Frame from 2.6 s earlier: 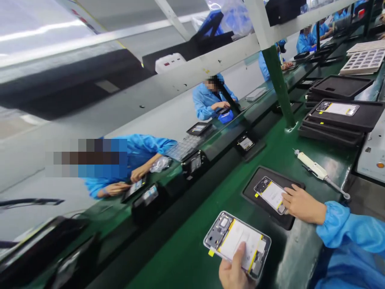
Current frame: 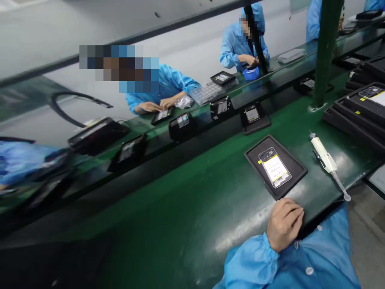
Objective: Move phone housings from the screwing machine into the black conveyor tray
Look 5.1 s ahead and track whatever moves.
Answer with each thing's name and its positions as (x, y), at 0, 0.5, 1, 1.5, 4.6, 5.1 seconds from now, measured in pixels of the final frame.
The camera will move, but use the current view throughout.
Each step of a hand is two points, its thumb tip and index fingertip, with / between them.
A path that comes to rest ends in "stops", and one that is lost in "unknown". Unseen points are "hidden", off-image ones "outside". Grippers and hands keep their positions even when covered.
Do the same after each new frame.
phone housing with white battery: hidden hidden hidden hidden (211, 130) (240, 146)
left hand: (302, 215)/(307, 211) (267, 205)/(270, 204) (253, 183)/(260, 174) (255, 184)/(263, 175) (200, 177)/(208, 173) (295, 133)/(292, 127)

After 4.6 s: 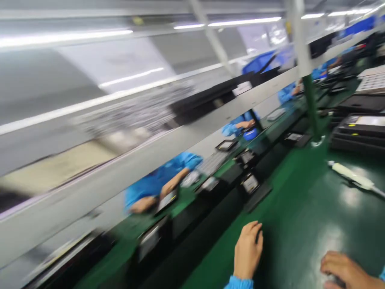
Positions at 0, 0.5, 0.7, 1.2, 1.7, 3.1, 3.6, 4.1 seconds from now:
phone housing with white battery: (250, 184) (281, 189) (293, 191) (327, 197) (331, 188) hidden hidden (316, 203)
left hand: (254, 240)/(259, 233) (318, 160)/(311, 157) unknown
right hand: (323, 282)/(322, 285) (362, 196)/(354, 191) (332, 203)/(329, 201) (364, 219)/(343, 205) (364, 218)/(344, 206) outside outside outside

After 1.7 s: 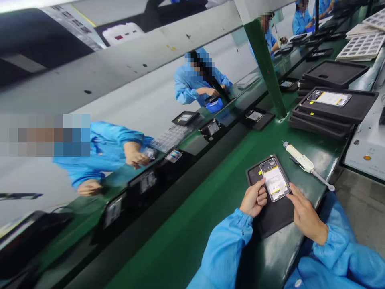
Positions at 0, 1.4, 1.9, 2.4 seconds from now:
phone housing with white battery: (274, 178) hidden hidden (256, 193)
right hand: (297, 206)/(283, 195) (344, 157)/(338, 156) outside outside

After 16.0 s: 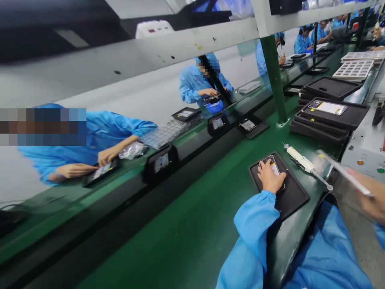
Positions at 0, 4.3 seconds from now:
left hand: (281, 175)/(269, 160) (265, 226)/(267, 217)

